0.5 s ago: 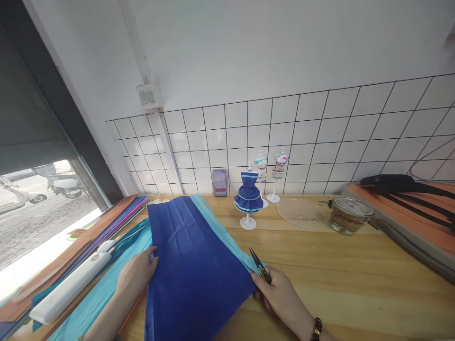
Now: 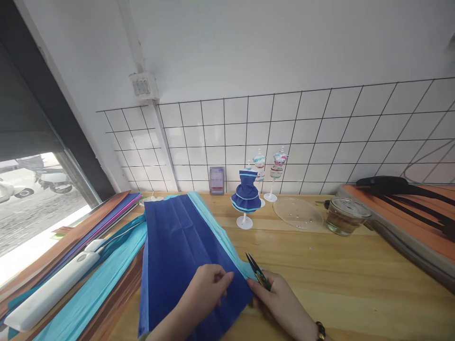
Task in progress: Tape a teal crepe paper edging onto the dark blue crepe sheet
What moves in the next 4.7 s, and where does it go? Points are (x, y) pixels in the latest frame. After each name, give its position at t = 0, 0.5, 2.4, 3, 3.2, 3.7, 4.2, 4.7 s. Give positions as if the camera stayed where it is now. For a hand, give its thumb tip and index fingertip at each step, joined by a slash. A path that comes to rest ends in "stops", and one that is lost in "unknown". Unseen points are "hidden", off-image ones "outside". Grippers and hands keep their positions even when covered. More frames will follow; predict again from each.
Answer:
dark blue crepe paper sheet: (185, 260) (182, 255) (193, 270) (190, 282) (190, 271) (178, 262) (171, 260) (171, 260)
light teal crepe paper strip: (220, 235) (221, 236) (230, 242) (222, 248) (221, 248) (211, 239) stops
small black thread snips: (259, 273) (256, 284) (270, 264) (270, 266) (271, 265) (274, 261) (259, 271) (270, 296)
left hand: (233, 272)/(227, 290) (230, 265)/(221, 265) (153, 275)/(166, 271) (138, 340)/(162, 326) (183, 319)/(198, 296) (253, 277)/(249, 261) (250, 262)/(246, 262) (250, 260)/(247, 260)
right hand: (246, 276)/(256, 300) (242, 292)/(251, 305) (264, 271)/(265, 275) (271, 274)/(270, 278) (266, 274)/(270, 278) (265, 268)/(267, 272) (263, 269)/(266, 284) (272, 298)/(279, 315)

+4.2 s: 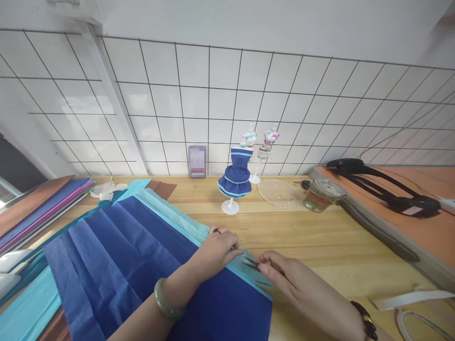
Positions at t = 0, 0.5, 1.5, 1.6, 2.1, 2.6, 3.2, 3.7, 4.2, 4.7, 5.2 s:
small black thread snips: (257, 265) (266, 288) (246, 276) stops
left hand: (241, 253)/(237, 252) (241, 251)/(238, 250) (228, 241)/(240, 226) (228, 242)/(240, 226) (229, 241)/(239, 225) (229, 242)/(239, 227) (229, 241)/(240, 227) (229, 241)/(239, 226) (228, 239)/(234, 224) (220, 241)/(220, 241) (220, 239)/(220, 240)
right hand: (263, 264)/(265, 278) (270, 291)/(277, 305) (247, 269)/(255, 288) (247, 268)/(254, 287) (246, 269)/(251, 287) (246, 268)/(248, 286) (247, 268)/(248, 284) (247, 267)/(249, 284) (247, 268)/(250, 284) (247, 268)/(251, 284) (250, 269)/(255, 287)

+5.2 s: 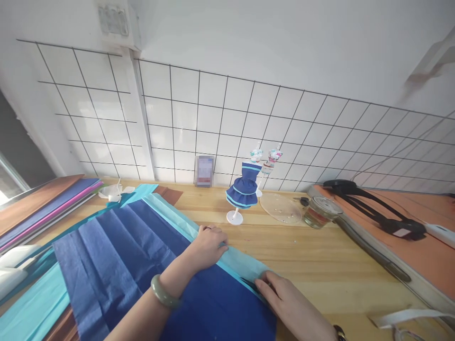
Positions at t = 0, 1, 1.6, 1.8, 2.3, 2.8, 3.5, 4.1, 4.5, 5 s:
small black thread snips: (252, 283) (245, 276) (243, 276) (243, 275) (244, 275) (244, 274) (244, 274) (244, 274) (245, 270) (240, 267)
left hand: (227, 247)/(227, 248) (234, 258)/(230, 244) (227, 251)/(226, 249) stops
right hand: (257, 278)/(261, 296) (246, 270)/(250, 286) (245, 271)/(252, 287) (244, 270)/(251, 286) (244, 270)/(250, 286) (244, 271)/(251, 285) (245, 272)/(250, 285) (245, 271)/(249, 285) (245, 267)/(250, 281) (239, 266)/(245, 279)

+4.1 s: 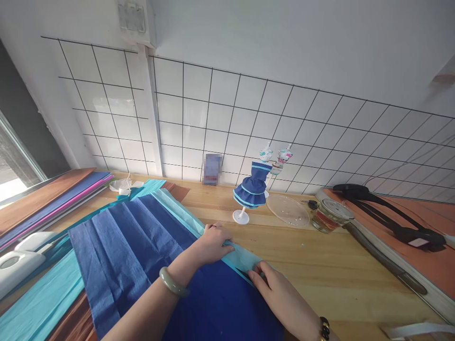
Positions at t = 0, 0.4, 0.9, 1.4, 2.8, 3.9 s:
small black thread snips: (251, 273) (252, 269) (247, 266) stops
right hand: (252, 270)/(256, 284) (252, 266)/(257, 280) (246, 264)/(252, 278) (243, 262)/(248, 276) stops

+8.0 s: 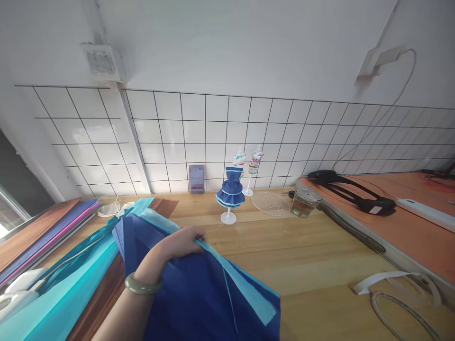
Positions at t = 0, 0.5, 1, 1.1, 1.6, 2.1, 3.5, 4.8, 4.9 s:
dark blue crepe paper sheet: (191, 289) (222, 307) (235, 308) (235, 307) (229, 303) (233, 302) (231, 308) (230, 315) (230, 315)
light teal crepe paper strip: (217, 257) (249, 272) (251, 268) (252, 265) (252, 264) (249, 265) (250, 272) (248, 279) (250, 279)
small black thread snips: hidden hidden (352, 325) (322, 317) (298, 299) (297, 281) (292, 326) (262, 269) (262, 269)
left hand: (202, 249)/(203, 248) (239, 271)/(240, 275) (244, 268)/(245, 275) (245, 265)/(249, 271) (247, 263)/(246, 269) (248, 270)/(242, 272) (248, 277)/(238, 282) unknown

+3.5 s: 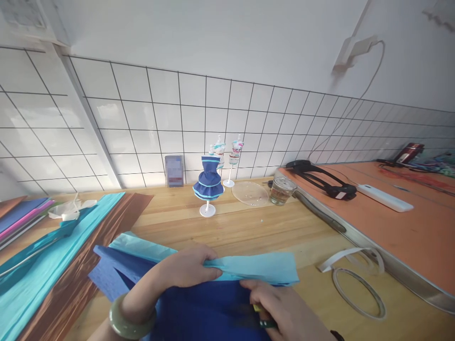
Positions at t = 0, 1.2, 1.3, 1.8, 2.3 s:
small black thread snips: (262, 315) (235, 263) (235, 263) (270, 273) (254, 286)
right hand: (276, 324)/(253, 316) (244, 281)/(242, 272) (244, 279)/(244, 271) (259, 275)/(262, 273) (259, 291)/(257, 287)

